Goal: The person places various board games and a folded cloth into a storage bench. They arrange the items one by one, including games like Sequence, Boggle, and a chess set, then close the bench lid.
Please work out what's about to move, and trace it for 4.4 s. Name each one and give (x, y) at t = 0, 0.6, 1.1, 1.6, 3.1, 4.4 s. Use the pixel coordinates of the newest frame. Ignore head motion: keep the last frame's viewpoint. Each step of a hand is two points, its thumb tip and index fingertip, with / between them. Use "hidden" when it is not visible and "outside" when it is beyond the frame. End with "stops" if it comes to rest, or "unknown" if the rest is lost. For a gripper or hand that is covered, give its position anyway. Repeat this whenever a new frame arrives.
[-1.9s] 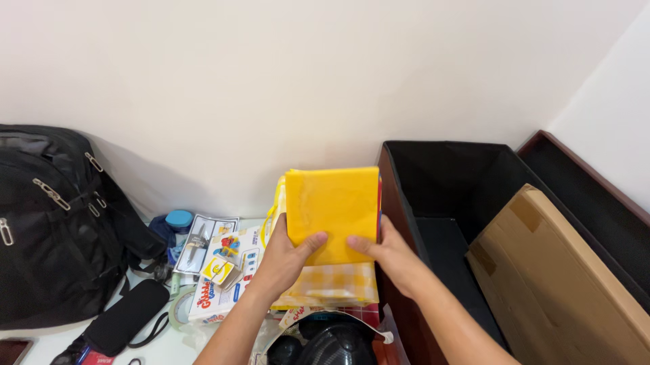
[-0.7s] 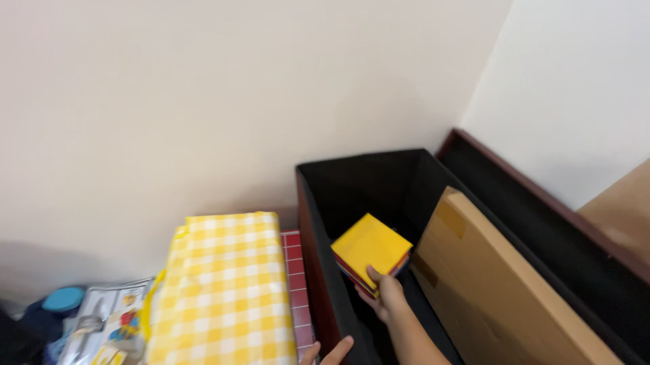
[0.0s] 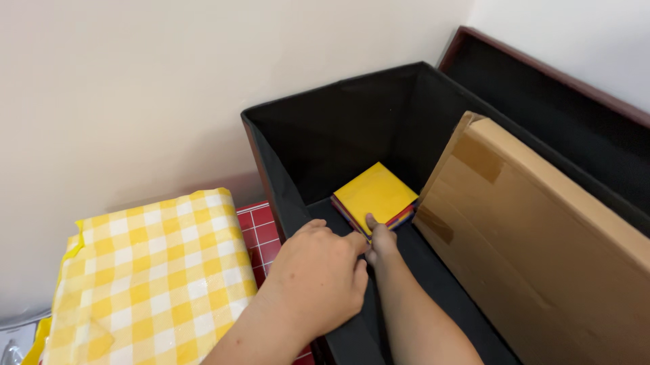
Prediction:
black mesh drawstring bag: outside outside outside outside (351, 128) (340, 216)
left hand: (362, 267)/(353, 264) (358, 271)/(356, 261) (249, 349)/(247, 322) outside outside/(330, 40) (301, 156)/(297, 154)
right hand: (369, 215)/(366, 218) (372, 229)/(375, 243) (340, 289)/(342, 277) outside outside (431, 304)/(427, 299)

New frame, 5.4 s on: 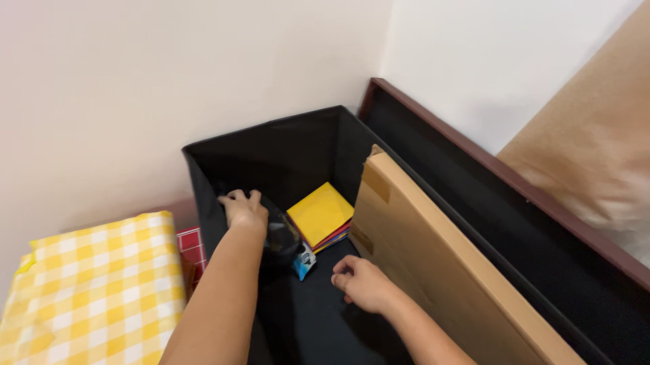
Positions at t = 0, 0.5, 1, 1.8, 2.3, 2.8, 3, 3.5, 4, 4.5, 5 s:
black mesh drawstring bag: (276, 235) (281, 247) (263, 240) (263, 240) (263, 240) (274, 225) (278, 219) (289, 204) (271, 202) (281, 191) (282, 236)
folded yellow checkered cloth: (100, 294) (100, 294) (100, 294) (106, 304) (97, 222) (172, 174) (189, 196) (246, 208) (249, 225) (247, 190) (242, 195)
left hand: (255, 227)/(257, 211) (279, 241)/(284, 192) outside/(9, 360) outside outside (105, 87)/(112, 37) (150, 101)/(164, 56) (243, 137)/(237, 127) (241, 163)/(233, 145) (257, 265)/(261, 206) (209, 215)/(200, 201)
right hand: (333, 280)/(336, 276) (399, 305)/(406, 292) (286, 291)/(288, 278) outside/(152, 349) (251, 256)/(253, 243) (270, 250)/(255, 226) (267, 245)/(244, 221) (306, 208)/(292, 193) (291, 223)/(271, 202) (276, 224)/(285, 202) (286, 225)/(294, 192)

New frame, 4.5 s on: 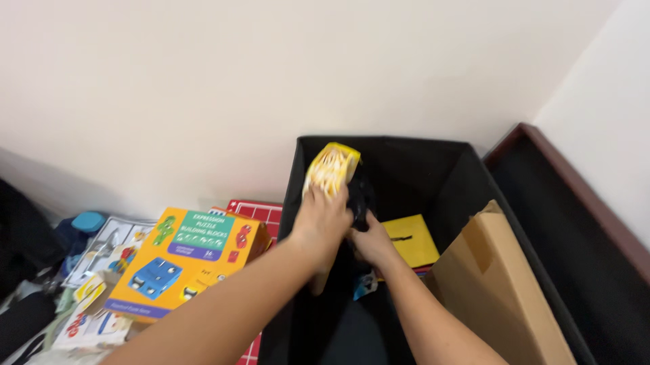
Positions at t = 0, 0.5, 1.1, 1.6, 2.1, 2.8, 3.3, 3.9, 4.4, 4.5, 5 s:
black mesh drawstring bag: (361, 203) (347, 249) stops
orange expression puzzle box: (185, 264) (185, 264) (185, 264) (194, 265) (210, 260) (226, 254) (195, 265) (192, 259) stops
clear zip bag of colorful pieces: outside outside outside outside outside outside outside (403, 178) (436, 175) (432, 165) (412, 144)
left hand: (313, 271)/(336, 214) (286, 212)/(283, 195) (73, 364)/(72, 354) (116, 313)/(122, 307) (133, 298)/(152, 300) (139, 297)/(153, 300) (105, 304)/(98, 278) (365, 189)/(356, 158) (384, 175)/(379, 159) (373, 200)/(370, 185) (373, 239)/(374, 219)
right hand: (344, 235)/(361, 214) (355, 241)/(374, 210) (198, 283)/(205, 269) (218, 308)/(241, 302) (214, 314)/(240, 304) outside (275, 290)/(255, 321) (423, 95)/(395, 110) (471, 111)/(438, 109) (473, 94)/(438, 93) (456, 95)/(423, 101)

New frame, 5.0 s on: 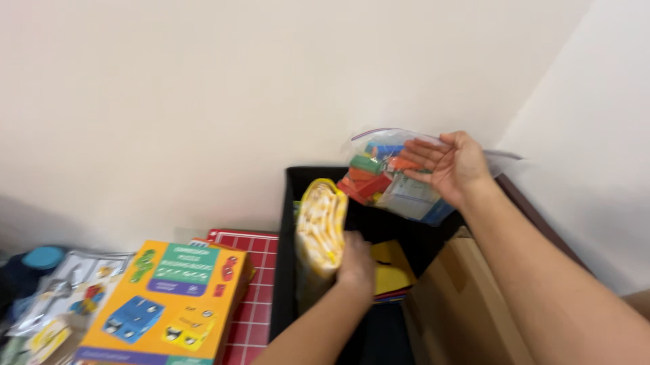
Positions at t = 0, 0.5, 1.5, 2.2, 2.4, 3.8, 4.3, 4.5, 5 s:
orange expression puzzle box: (166, 303) (166, 303) (166, 303) (165, 313) (165, 309) outside outside stops
clear zip bag of colorful pieces: (401, 179) (413, 213) (393, 238) (387, 251) stops
left hand: (364, 275)/(363, 253) (353, 277)/(347, 255) (292, 308)/(299, 297) (97, 342)/(100, 341) (93, 344)/(109, 339) outside outside outside outside
right hand: (444, 135)/(411, 139) (432, 176)/(412, 178) (379, 255)/(371, 258) (199, 330)/(215, 326) (233, 337)/(235, 347) outside outside outside outside

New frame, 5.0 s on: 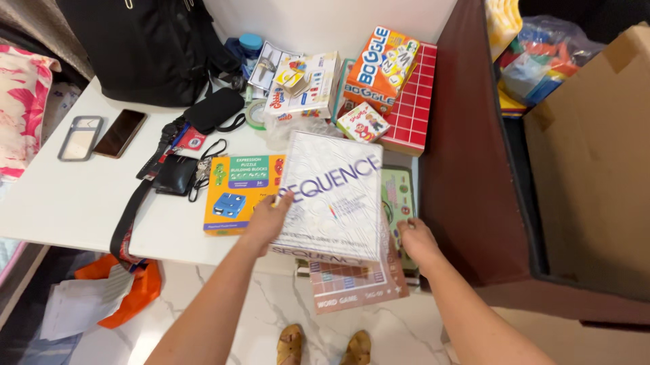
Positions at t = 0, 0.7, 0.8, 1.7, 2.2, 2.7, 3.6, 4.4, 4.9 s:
white Sequence game box: (329, 197) (246, 187) (244, 189) (242, 194) stops
light blue chess set box: hidden (341, 194) (341, 194) (276, 178) (232, 185) stops
brown wooden word game case: (357, 279) (336, 252) (334, 253) (331, 229) (331, 229) (317, 234) (330, 254) outside (595, 209)
left hand: (291, 194)/(278, 199) (201, 195)/(194, 197) (198, 198)/(190, 185) (252, 203)/(239, 195) (207, 212)/(188, 199) (287, 259)/(286, 266) (299, 247)/(316, 251) (488, 146)/(484, 137) (507, 145)/(487, 129)
right hand: (400, 222)/(406, 221) (375, 236)/(395, 230) (365, 233)/(385, 226) (368, 239)/(383, 230) (378, 266)/(404, 271) (358, 276)/(360, 279) (376, 260)/(389, 253) outside (586, 201)/(620, 192)

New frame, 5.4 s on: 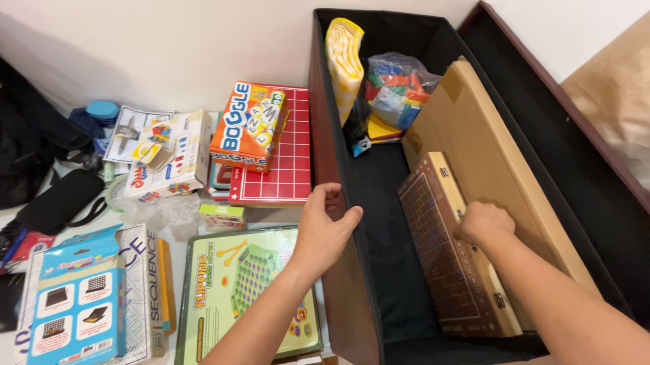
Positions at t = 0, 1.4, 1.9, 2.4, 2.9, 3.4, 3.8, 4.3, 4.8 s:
brown wooden word game case: (453, 248) (431, 240) (385, 246) (379, 257) (375, 251) hidden hidden hidden hidden
orange Boggle box: (249, 125) (249, 125) (249, 125) (249, 125) (245, 118) (249, 126) (252, 126) (185, 133) (175, 145)
red grid wooden game case: (283, 152) (283, 152) (283, 152) (283, 152) (283, 152) (273, 149) (283, 148) (273, 138) (264, 98)
left hand: (359, 208)/(340, 187) (357, 209)/(342, 189) (362, 213)/(347, 191) (347, 198)/(339, 193) (224, 142)/(218, 153) (221, 141)/(230, 148) (220, 138)/(226, 151) (144, 151)/(156, 160) (149, 164)/(119, 180)
right hand: (458, 237)/(474, 226) (445, 229)/(457, 218) (401, 249)/(394, 245) (401, 260)/(405, 255) (296, 106)/(295, 107) (270, 211)/(263, 183) (267, 204)/(264, 177) (268, 199)/(261, 164) (257, 153)/(275, 121)

